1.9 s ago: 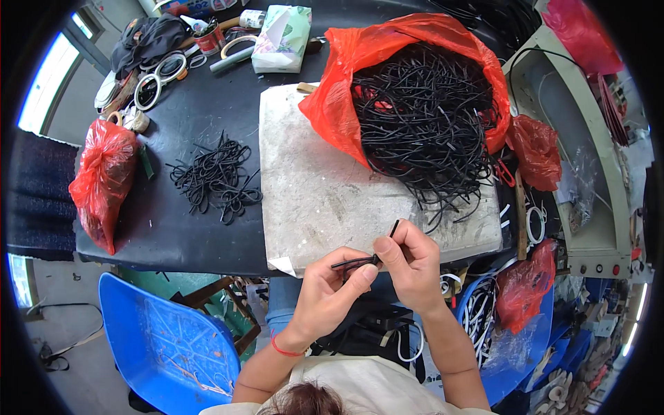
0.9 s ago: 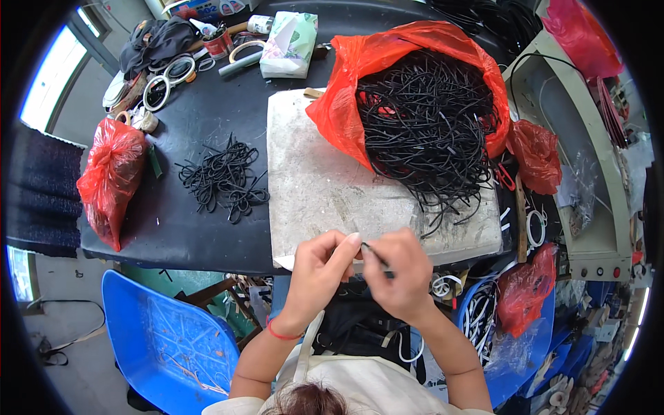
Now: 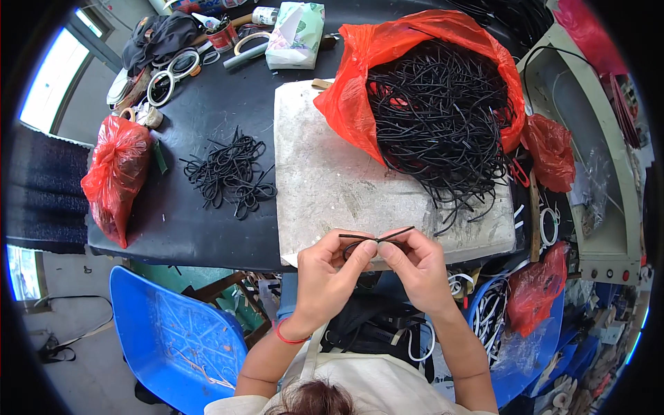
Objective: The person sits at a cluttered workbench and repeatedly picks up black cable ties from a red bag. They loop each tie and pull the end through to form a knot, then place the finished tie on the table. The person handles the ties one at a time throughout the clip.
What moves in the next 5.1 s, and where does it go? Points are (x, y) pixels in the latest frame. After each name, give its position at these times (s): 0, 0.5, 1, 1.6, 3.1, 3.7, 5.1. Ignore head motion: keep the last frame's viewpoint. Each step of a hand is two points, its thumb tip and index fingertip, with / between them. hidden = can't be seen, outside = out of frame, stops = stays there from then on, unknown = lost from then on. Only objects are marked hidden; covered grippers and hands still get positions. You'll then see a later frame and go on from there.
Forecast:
black cord tie: (377, 240) (375, 239) (386, 255) (375, 245) hidden hidden hidden
black cord tie: hidden hidden hidden hidden hidden (381, 239) (363, 231)
left hand: (370, 244)/(370, 237) (371, 239)/(375, 233) (380, 261)/(386, 253) (361, 248)/(370, 238) (240, 190)/(231, 186) (356, 254)/(364, 250) (358, 241)/(369, 242)
right hand: (384, 246)/(379, 243) (391, 227)/(385, 229) (388, 231)/(392, 245) (392, 228)/(384, 243) (409, 185)/(411, 171) (416, 233)/(419, 219) (380, 247)/(376, 233)

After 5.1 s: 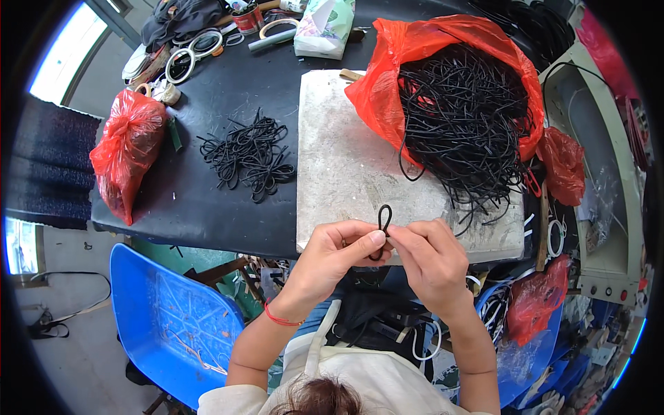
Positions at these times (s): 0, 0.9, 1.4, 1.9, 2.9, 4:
black cord tie: (384, 224) (387, 229) (385, 223) (378, 247) (396, 237) (392, 238)
left hand: (378, 234)/(388, 236) (374, 239)/(382, 227) (376, 235)/(379, 222) (382, 251)/(368, 228) (387, 252)/(393, 243) (385, 245)/(388, 247)
right hand: (398, 241)/(397, 227) (396, 247)/(393, 235) (392, 239)/(394, 237) (393, 233)/(393, 232) (421, 205)/(413, 212) (402, 246)/(393, 237)

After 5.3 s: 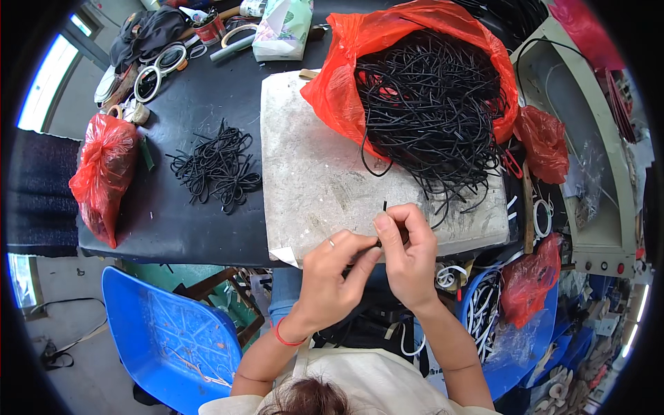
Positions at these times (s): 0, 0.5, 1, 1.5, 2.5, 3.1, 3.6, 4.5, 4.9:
black cord tie: (380, 241) (365, 225) (359, 222) (359, 220) (359, 220) (377, 231) (370, 224) (375, 236) (354, 222)
left hand: (373, 253)/(372, 239) (358, 234)/(360, 231) (352, 229)/(351, 234) (346, 224)/(358, 202) (358, 228)/(365, 225) (369, 237)/(372, 231) (366, 232)/(368, 229) (366, 250)/(367, 237) (359, 261)/(358, 234)
right hand: (381, 219)/(383, 225) (376, 228)/(373, 227) (368, 239)/(361, 228) (373, 233)/(375, 224) (406, 201)/(382, 203) (381, 218)/(388, 224) (381, 232)/(377, 227) (373, 223)/(381, 237) (398, 211)/(374, 224)

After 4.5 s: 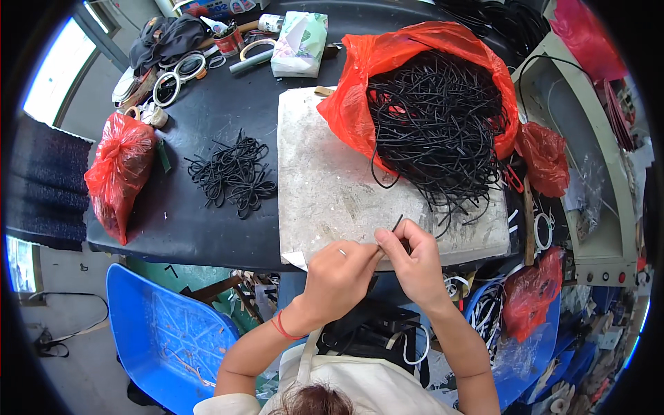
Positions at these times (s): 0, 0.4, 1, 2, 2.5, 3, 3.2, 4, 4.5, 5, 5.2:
black cord tie: (382, 244) (362, 230) (397, 207) (381, 226) (351, 243) hidden hidden hidden hidden hidden hidden
black cord tie: (381, 184) (381, 184) (381, 184) (381, 184) (381, 184) (381, 184) (381, 184) (381, 184) (381, 184) (364, 191) (380, 178)
left hand: (373, 257)/(374, 244) (366, 266)/(366, 242) (351, 246)/(345, 231) (371, 245)/(355, 207) (339, 241)/(350, 253) (249, 219)/(257, 217) (241, 196)/(239, 195) (252, 171)/(234, 145) (369, 175)/(356, 165) (343, 187)/(344, 190) (352, 188)/(359, 186)
right hand: (380, 232)/(387, 245) (403, 220)/(381, 233) (413, 228)/(411, 204) (394, 220)/(389, 231) (351, 253)/(360, 249) (307, 221)/(304, 228) (322, 232)/(322, 233) (445, 194)/(453, 182) (444, 206)/(457, 184) (435, 199)/(434, 181) (437, 147)/(432, 139)

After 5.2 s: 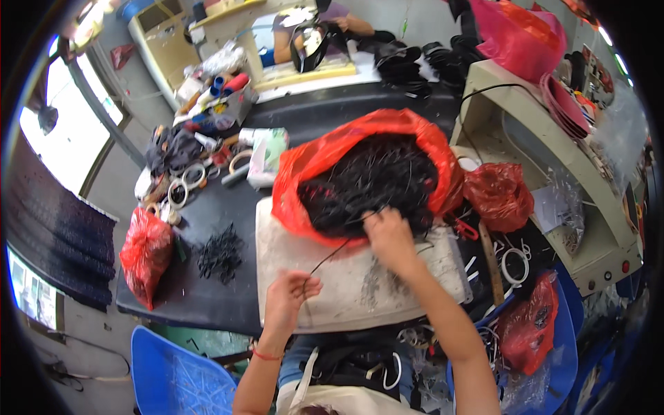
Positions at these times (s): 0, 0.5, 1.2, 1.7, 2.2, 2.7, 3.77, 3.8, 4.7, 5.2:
black cord tie: (324, 261) (299, 296) (310, 279) (297, 296) (312, 296) (312, 298) (321, 307) (323, 307) (320, 295) (317, 296)
left hand: (304, 271)/(311, 269) (288, 297)/(300, 299) (309, 290)/(317, 284) (293, 287)/(300, 288) (306, 300)/(313, 302) (302, 306)/(310, 295) (315, 318)/(304, 295) (315, 319)/(306, 297) (311, 312)/(319, 303) (307, 301)/(314, 301)
right hand: (377, 227)/(375, 220) (313, 297)/(303, 286) (326, 294)/(318, 282) (332, 298)/(324, 290) (336, 302)/(327, 291) (324, 310)/(315, 299) (314, 296)/(316, 297) (316, 292)/(318, 295) (324, 277)/(325, 283) (320, 305)/(317, 297)

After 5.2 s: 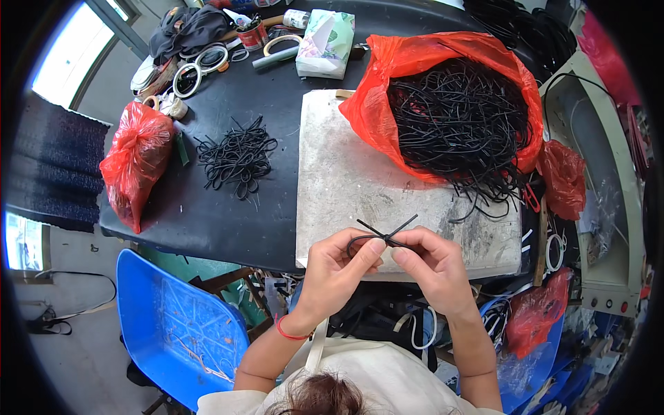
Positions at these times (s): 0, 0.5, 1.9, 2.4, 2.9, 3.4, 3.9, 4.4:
black cord tie: (387, 238) (379, 224) (397, 246) (393, 243) (397, 244) (406, 247) (392, 236) (397, 239)
left hand: (379, 245)/(382, 244) (373, 228)/(385, 231) (392, 255)/(397, 251) (385, 248)/(391, 247) (395, 252)/(398, 251) (398, 262)/(399, 255) (342, 241)/(345, 221) (384, 247)/(392, 234)
right hand: (396, 254)/(390, 240) (410, 250)/(410, 243) (411, 240)/(408, 244) (410, 244)/(404, 241) (410, 238)/(407, 248) (408, 217)/(415, 241) (420, 244)/(429, 233) (403, 263)/(411, 254)

